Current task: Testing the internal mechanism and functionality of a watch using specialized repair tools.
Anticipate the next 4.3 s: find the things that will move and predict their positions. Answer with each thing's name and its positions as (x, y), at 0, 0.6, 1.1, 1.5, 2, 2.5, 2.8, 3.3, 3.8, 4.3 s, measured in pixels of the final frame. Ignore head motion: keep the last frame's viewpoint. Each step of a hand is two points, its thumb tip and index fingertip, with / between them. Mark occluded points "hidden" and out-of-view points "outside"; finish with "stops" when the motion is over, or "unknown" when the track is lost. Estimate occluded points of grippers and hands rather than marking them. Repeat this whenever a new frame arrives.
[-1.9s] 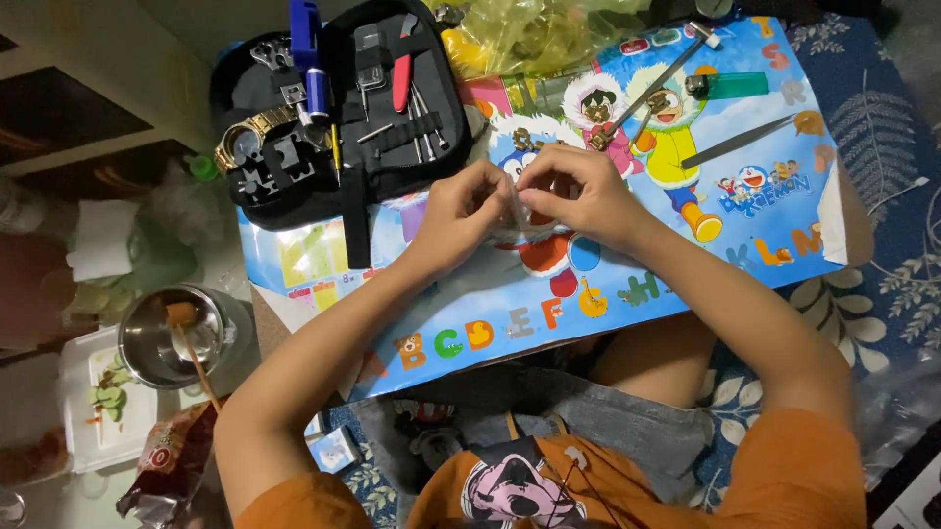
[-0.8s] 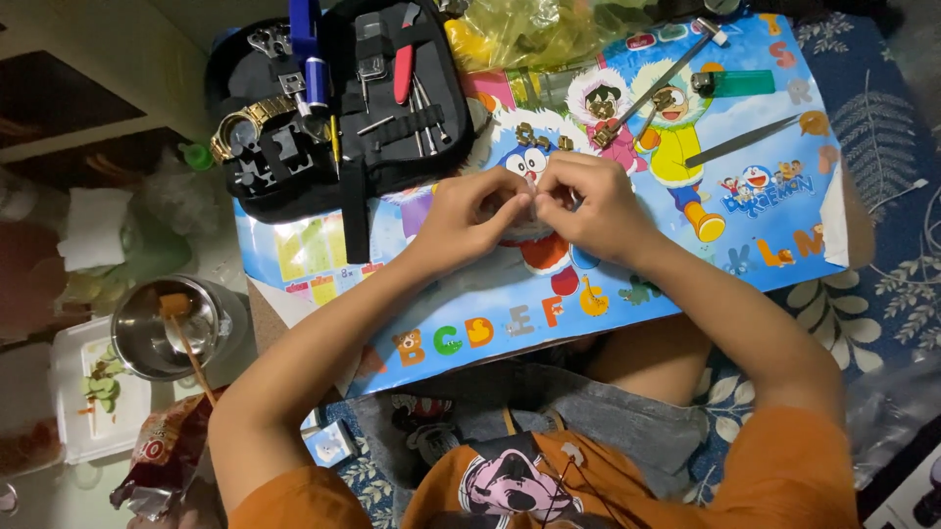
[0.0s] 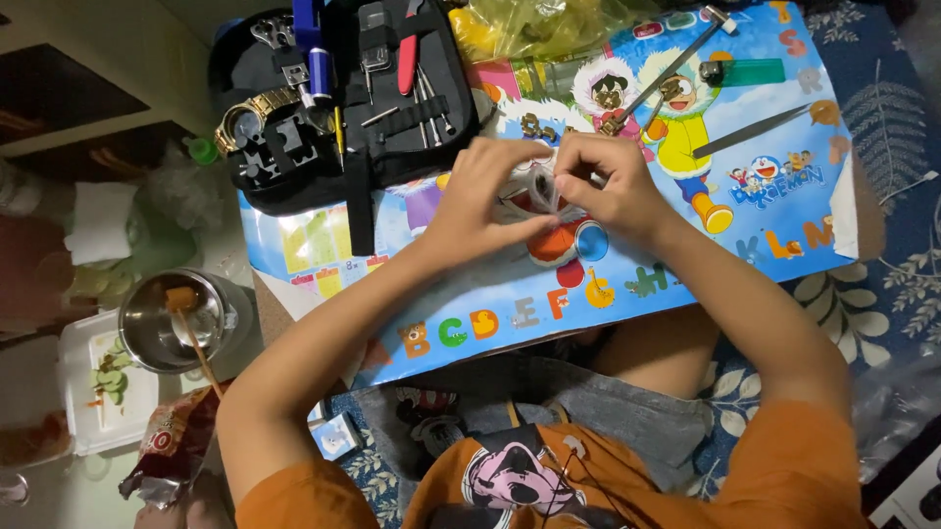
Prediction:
small clear plastic bag: (540, 191) (551, 192) (537, 197) (560, 188) (546, 155) (560, 152) (562, 156) (546, 160) (542, 170) (527, 176)
left hand: (560, 218)/(551, 151) (543, 203)/(543, 176) (549, 204)/(546, 166) (550, 207)/(540, 178) (504, 187)/(488, 168) (496, 168)/(494, 165) (499, 172)/(498, 168) (494, 169)/(488, 166) (488, 172)/(490, 173) (489, 164)/(491, 168)
right hand: (550, 175)/(563, 194) (578, 166)/(563, 178) (545, 190)/(546, 190) (593, 168)/(586, 169) (622, 133)/(616, 145) (629, 137)/(639, 151) (628, 138)/(631, 149) (607, 136)/(605, 149) (578, 153)/(583, 161) (561, 162)/(569, 177)

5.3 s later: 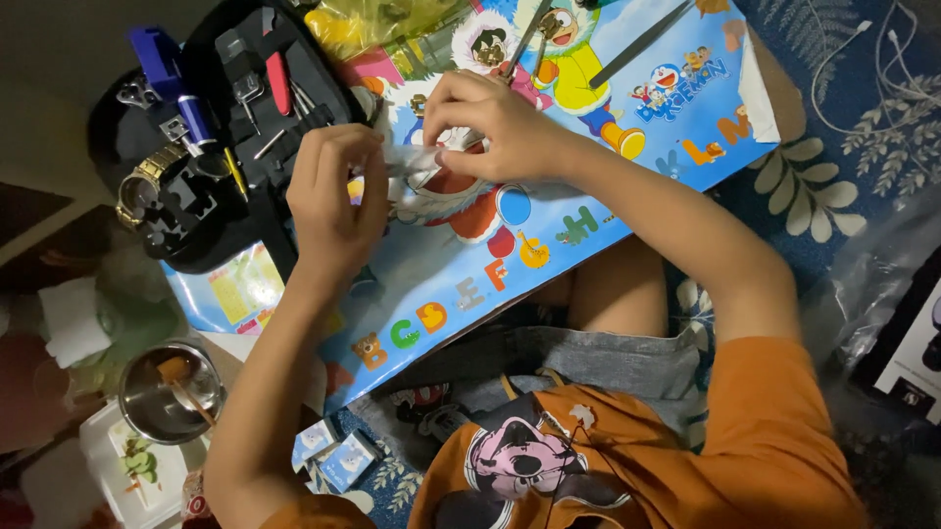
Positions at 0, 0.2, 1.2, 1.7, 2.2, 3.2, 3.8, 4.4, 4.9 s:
small clear plastic bag: (412, 163) (410, 161) (420, 201) (412, 176) (424, 151) (425, 144) (421, 159) stops
left hand: (369, 149)/(374, 150) (367, 140)/(373, 145) (390, 194)/(390, 193) (404, 157)/(394, 155) (415, 180)/(401, 162) (408, 169)/(400, 162) (390, 171)/(401, 181) (391, 184)/(390, 182) (415, 189)/(396, 154)
right hand: (440, 152)/(433, 151) (440, 151)/(431, 155) (435, 177)/(423, 161) (429, 174)/(428, 163) (432, 139)/(426, 141) (444, 133)/(424, 136) (434, 150)/(421, 152) (431, 148)/(418, 150) (434, 142)/(424, 145)

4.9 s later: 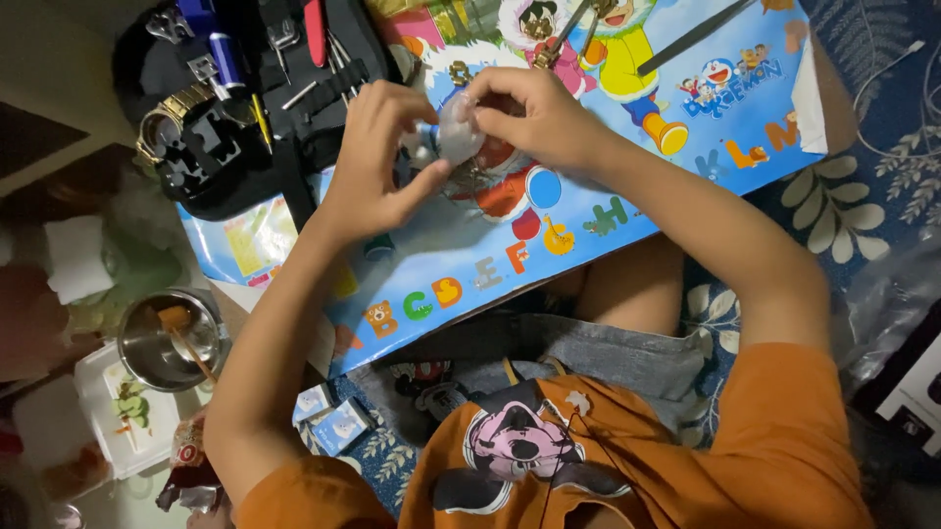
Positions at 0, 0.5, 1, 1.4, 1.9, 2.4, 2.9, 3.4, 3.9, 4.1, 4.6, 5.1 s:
small clear plastic bag: (459, 132) (481, 163) (442, 134) (437, 162) (433, 173) (437, 172) (435, 172) (426, 143) (413, 129) (390, 134) (387, 132) (379, 137)
metal tweezers: (692, 37) (692, 37) (692, 37) (692, 37) (692, 37) (692, 37) (692, 37) (692, 37) (692, 37) (675, 40) (660, 37) (341, 87)
left hand: (452, 165)/(434, 126) (451, 149)/(463, 153) (425, 135)/(419, 134) (457, 172)/(445, 123) (456, 182)/(448, 157) (460, 186)/(443, 153) (463, 187)/(459, 156) (447, 165)/(431, 124) (434, 146)/(414, 115) (406, 145)/(392, 118) (406, 155)/(387, 109) (401, 152)/(378, 109)
right hand: (472, 119)/(461, 120) (464, 128)/(455, 133) (485, 140)/(455, 120) (462, 142)/(462, 149) (460, 155)/(457, 167) (463, 160)/(464, 169) (464, 159)/(465, 169) (579, 12)/(548, 19) (679, 13)/(650, 0) (703, 22)/(686, 24) (701, 23)/(695, 18) (427, 76)/(435, 49)

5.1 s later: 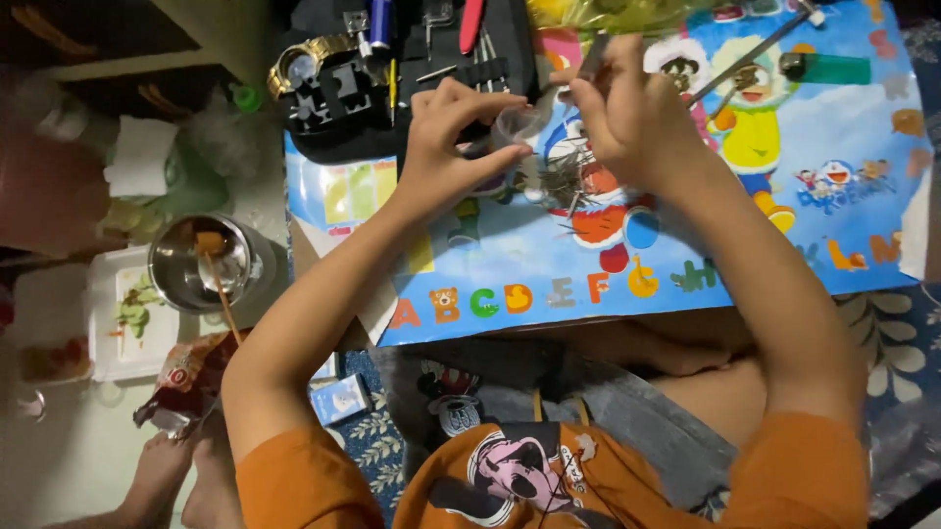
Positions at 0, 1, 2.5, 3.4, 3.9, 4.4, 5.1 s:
small clear plastic bag: (515, 129) (504, 130) (525, 160) (510, 143) (501, 138) (510, 140) (512, 145)
metal tweezers: (588, 66) (601, 73) (634, 127) (670, 103) (622, 107) (618, 112) (679, 91)
left hand: (530, 150)/(524, 104) (523, 147)/(513, 106) (535, 182)/(533, 121) (522, 168)/(518, 113) (517, 169)/(506, 97) (520, 170)/(512, 100) (520, 173)/(516, 103)
right hand: (576, 89)/(594, 66) (587, 107)/(594, 127) (564, 138)/(539, 133) (600, 124)/(571, 125) (563, 138)/(556, 139) (562, 136)/(554, 141) (607, 119)/(574, 117)

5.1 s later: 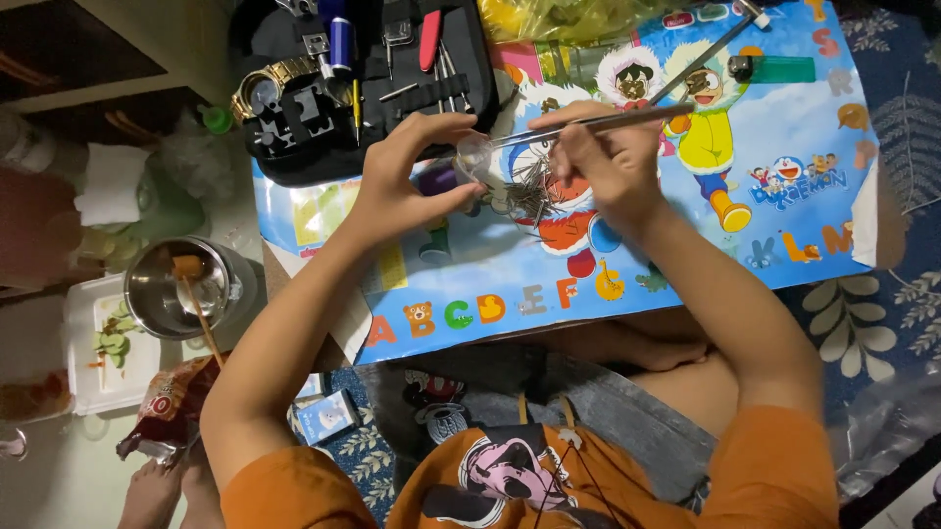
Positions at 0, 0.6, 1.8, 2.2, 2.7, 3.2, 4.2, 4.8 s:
small clear plastic bag: (473, 160) (474, 158) (487, 176) (487, 178) (487, 175) (483, 174) (489, 179) (492, 176)
metal tweezers: (591, 123) (599, 104) (633, 152) (600, 174) (606, 101) (608, 97) (623, 102) (591, 119)
left hand: (485, 186)/(474, 120) (484, 186)/(473, 123) (497, 200)/(493, 141) (500, 202)/(497, 140) (497, 201)/(490, 143) stops
right hand: (563, 131)/(533, 130) (581, 122)/(596, 143) (581, 140)/(575, 158) (556, 162)/(547, 174) (578, 118)/(607, 150) (578, 114)/(611, 155) (594, 107)/(597, 132) (570, 123)/(583, 144)

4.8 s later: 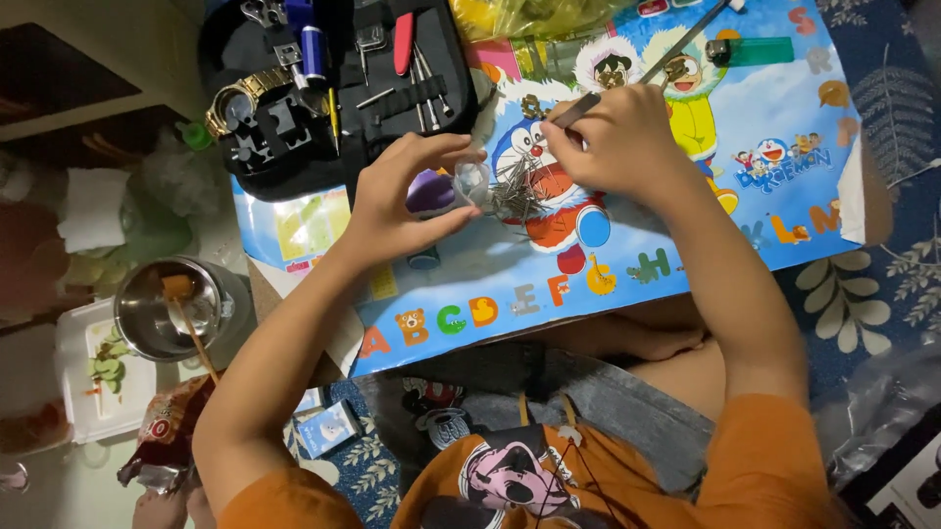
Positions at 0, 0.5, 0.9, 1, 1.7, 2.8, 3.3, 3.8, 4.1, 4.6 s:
metal tweezers: (570, 115) (591, 155) (618, 124) (591, 106) (589, 102) (633, 115) (572, 155) (610, 132) (611, 98) (570, 116)
right hand: (549, 120)/(564, 140) (546, 146)/(517, 149) (562, 131)/(559, 151) (566, 117)/(580, 145) (569, 111)/(617, 153) (577, 119)/(564, 129) (520, 158)/(515, 175) (562, 140)/(550, 158) (566, 122)/(575, 145) (546, 130)/(597, 159)

